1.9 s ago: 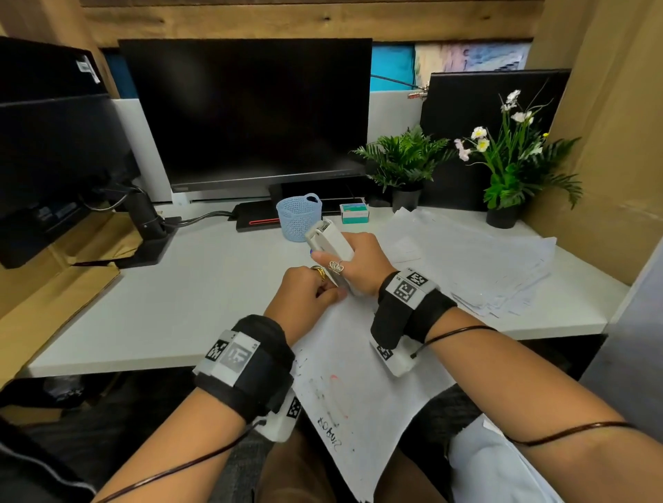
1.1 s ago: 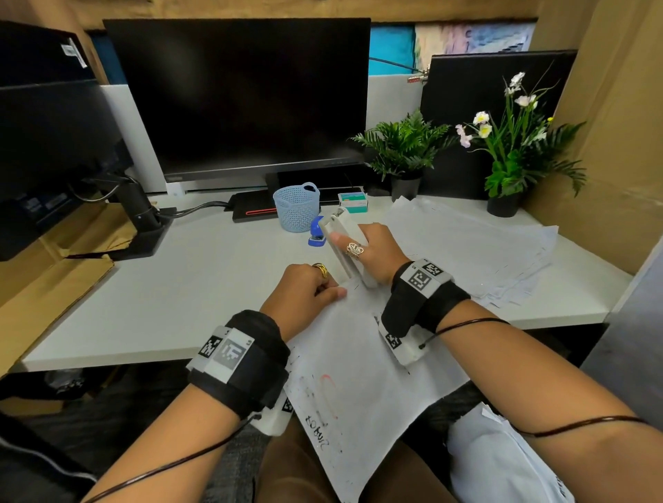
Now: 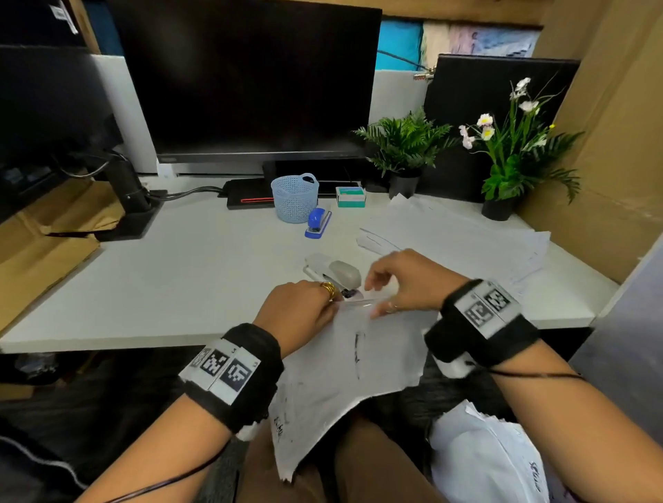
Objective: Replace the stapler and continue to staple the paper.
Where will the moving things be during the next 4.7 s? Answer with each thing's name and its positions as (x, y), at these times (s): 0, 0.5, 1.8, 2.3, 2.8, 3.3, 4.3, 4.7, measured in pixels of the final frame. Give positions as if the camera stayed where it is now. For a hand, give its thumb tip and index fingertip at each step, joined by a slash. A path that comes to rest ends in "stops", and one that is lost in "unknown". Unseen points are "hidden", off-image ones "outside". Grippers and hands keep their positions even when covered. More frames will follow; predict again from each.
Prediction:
paper sheets with handwriting: (347, 368) (397, 334) (478, 442) (494, 457) (497, 460) (491, 462) (538, 408) (563, 398)
left hand: (340, 296)/(339, 294) (377, 317)/(358, 327) (455, 340)/(453, 301) (450, 352)/(454, 301) (455, 352)/(449, 304) (448, 355)/(448, 303) (486, 392)/(492, 393) (471, 448)/(467, 404)
right hand: (370, 310)/(369, 295) (421, 312)/(414, 313) (495, 440)/(502, 423) (511, 447)/(506, 438) (496, 424)/(504, 444) (532, 451)/(534, 448) (548, 424)/(559, 404) (620, 428)/(605, 418)

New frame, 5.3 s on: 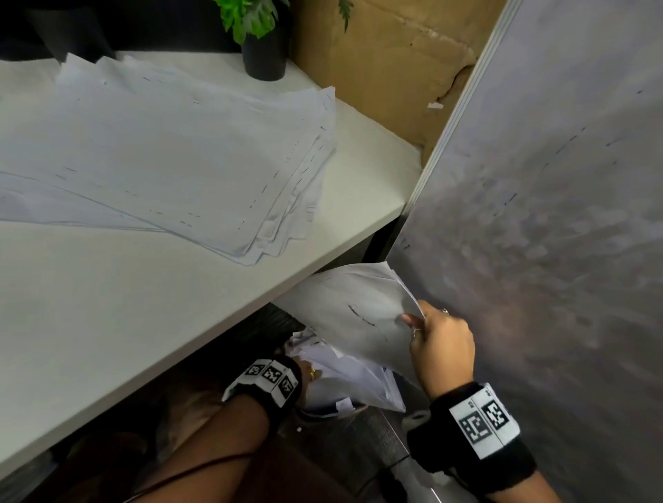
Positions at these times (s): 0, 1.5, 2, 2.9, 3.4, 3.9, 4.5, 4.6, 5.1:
paper sheets with handwriting: (354, 311) (338, 374) (348, 469) hidden hidden hidden hidden hidden hidden
white paper sheets: hidden hidden (169, 153) outside outside outside outside outside outside
left hand: (311, 405)/(317, 365) (303, 362)/(326, 328) (184, 313)/(184, 274) outside unknown
right hand: (407, 323)/(412, 328) (338, 357)/(348, 351) (226, 230)/(241, 181) (3, 390)/outside outside outside outside/(12, 171) outside outside

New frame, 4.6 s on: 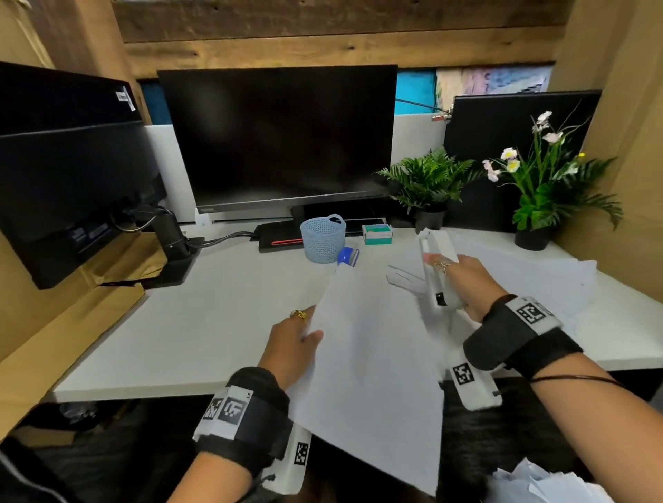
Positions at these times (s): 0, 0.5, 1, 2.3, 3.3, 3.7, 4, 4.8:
grey stapler: (439, 268) (446, 265) (438, 285) (442, 297) (399, 297) (406, 304) stops
white paper sheets: (375, 368) (408, 412) (411, 416) (408, 422) (378, 430) (379, 399) (391, 406) (420, 437)
left hand: (318, 327)/(318, 302) (375, 340)/(383, 328) (384, 334)/(385, 331) (384, 337)/(388, 335) (347, 344)/(346, 343) (365, 336)/(363, 305) (374, 337)/(380, 332) (406, 367)/(414, 367)
right hand: (427, 252)/(430, 259) (443, 242)/(444, 230) (431, 254)/(430, 273) (437, 258)/(429, 281) (385, 283)/(400, 274) (408, 323)/(400, 314) (420, 340)/(416, 343) (456, 375)/(440, 344)

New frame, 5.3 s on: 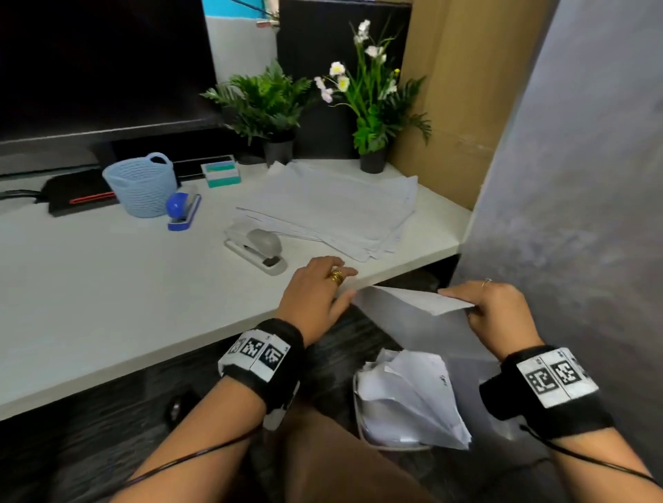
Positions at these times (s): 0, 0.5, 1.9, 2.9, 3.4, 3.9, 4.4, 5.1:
grey stapler: (256, 248) (256, 248) (256, 248) (256, 248) (256, 248) (248, 246) (239, 243) (206, 186)
white paper sheets: (435, 332) (416, 377) (409, 387) hidden hidden hidden hidden hidden
white paper sheets: (331, 205) (331, 205) (331, 205) (322, 200) (318, 199) (231, 208) (130, 287) (223, 350)
left hand: (358, 289)/(356, 271) (372, 288)/(364, 254) (362, 281)/(352, 259) (334, 289)/(321, 257) (336, 277)/(322, 256) (243, 227)/(246, 204) (60, 276)/(46, 224) (175, 319)/(160, 306)
right hand: (477, 310)/(440, 294) (459, 355)/(433, 348) (382, 250)/(385, 259) (360, 244)/(353, 239) (362, 215)/(364, 219) (284, 276)/(272, 260) (227, 240)/(244, 224) (186, 172)/(185, 181)

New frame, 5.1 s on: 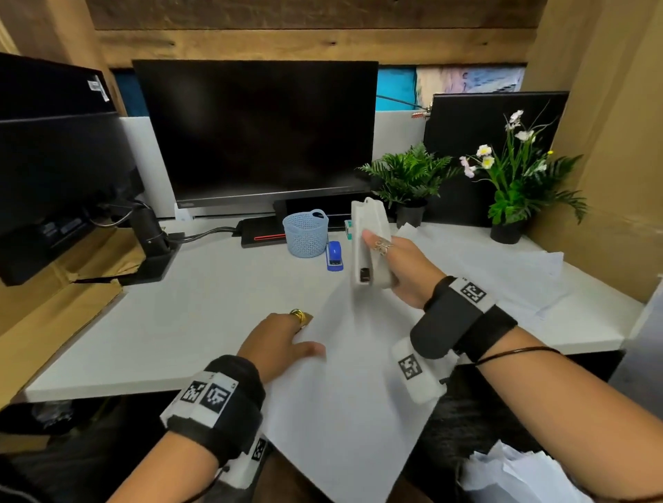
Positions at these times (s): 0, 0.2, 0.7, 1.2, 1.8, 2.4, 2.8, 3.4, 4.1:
grey stapler: (371, 243) (362, 258) (368, 275) (369, 279) (367, 271) (356, 304) (365, 303) stops
white paper sheets: (357, 384) (378, 404) (396, 403) (396, 412) (385, 413) (388, 424) (380, 367) (434, 347) (526, 432)
left hand: (328, 345)/(315, 331) (364, 342)/(343, 338) (378, 332)/(355, 340) (374, 335)/(352, 345) (364, 338)/(349, 345) (357, 359)/(358, 341) (346, 338)/(361, 320) (397, 342)/(388, 346) (478, 378)/(480, 368)
right hand: (363, 232)/(356, 237) (349, 247)/(349, 238) (352, 266)/(358, 278) (352, 266)/(358, 278) (350, 264)/(363, 282) (345, 295)/(358, 279) (410, 304)/(402, 304) (443, 328)/(440, 333) (595, 427)/(582, 434)

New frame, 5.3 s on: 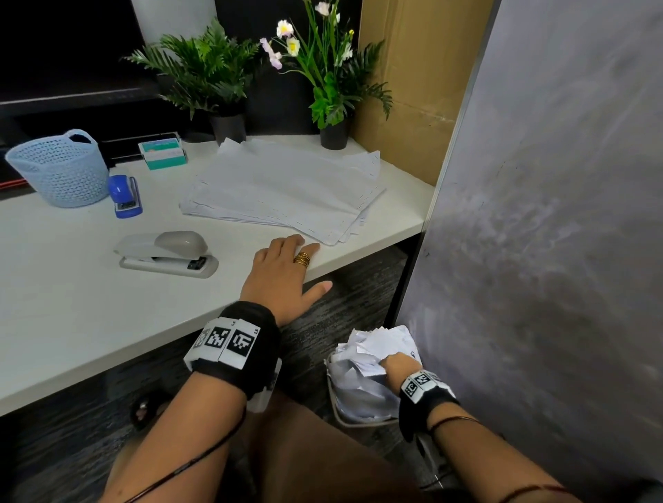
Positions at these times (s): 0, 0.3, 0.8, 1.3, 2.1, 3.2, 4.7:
grey stapler: (167, 253) (167, 253) (167, 253) (167, 253) (167, 253) (173, 209) (194, 210)
white paper sheets: (368, 373) (369, 370) (365, 369) (385, 375) hidden hidden hidden
white paper sheets: (290, 189) (290, 189) (290, 189) (290, 189) (260, 191) (93, 344) (154, 384)
left hand: (331, 278)/(316, 239) (335, 283)/(316, 244) (336, 283)/(316, 244) (324, 263)/(316, 241) (259, 208)/(258, 211) outside (93, 311)/(85, 317)
right hand: (383, 371)/(382, 366) (391, 365)/(385, 360) (372, 359)/(374, 359) (321, 250)/(322, 214) (287, 251)/(260, 235) (179, 213)/(190, 216) (169, 194)/(185, 200)

